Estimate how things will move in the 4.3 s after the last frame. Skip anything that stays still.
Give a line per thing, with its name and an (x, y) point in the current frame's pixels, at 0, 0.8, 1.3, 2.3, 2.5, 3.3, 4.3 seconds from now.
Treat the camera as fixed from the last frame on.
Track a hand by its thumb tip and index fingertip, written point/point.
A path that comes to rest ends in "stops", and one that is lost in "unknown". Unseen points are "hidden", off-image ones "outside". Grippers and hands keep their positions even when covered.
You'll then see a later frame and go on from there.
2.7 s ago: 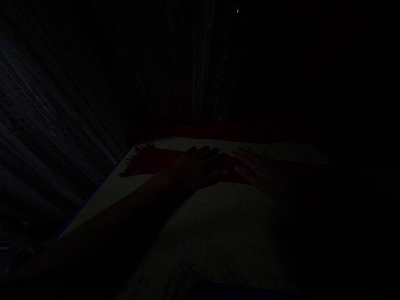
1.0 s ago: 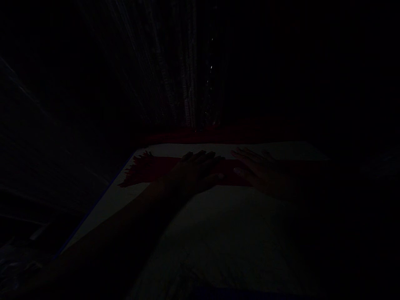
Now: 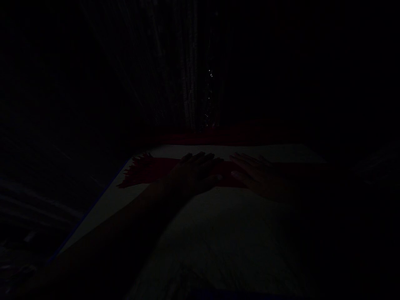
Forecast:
right hand: (233, 174)/(228, 160) (241, 170)/(239, 158) (238, 171)/(234, 158) (233, 169)/(230, 156) (243, 166)/(239, 154) (259, 165)/(249, 158) (243, 166)/(238, 155)

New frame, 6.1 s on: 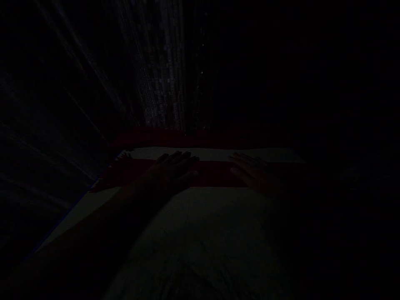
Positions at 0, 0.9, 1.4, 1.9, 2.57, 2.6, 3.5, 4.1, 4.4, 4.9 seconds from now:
left hand: (198, 174)/(198, 157) (203, 177)/(201, 157) (211, 183)/(208, 161) unknown
right hand: (233, 170)/(228, 160) (221, 178)/(218, 162) (215, 180)/(211, 162) (218, 176)/(214, 158) stops

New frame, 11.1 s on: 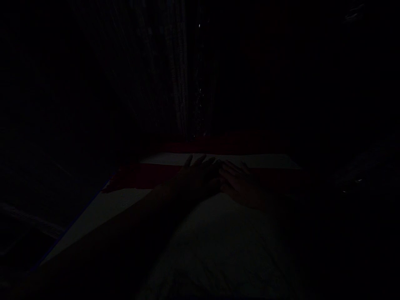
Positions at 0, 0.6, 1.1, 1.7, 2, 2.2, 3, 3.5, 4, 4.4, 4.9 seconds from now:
right hand: (219, 184)/(216, 172) (224, 179)/(220, 165) (224, 179)/(221, 167) (224, 179)/(220, 166) (223, 177)/(220, 164) (223, 177)/(219, 164) (224, 177)/(221, 166) (225, 177)/(221, 165) stops

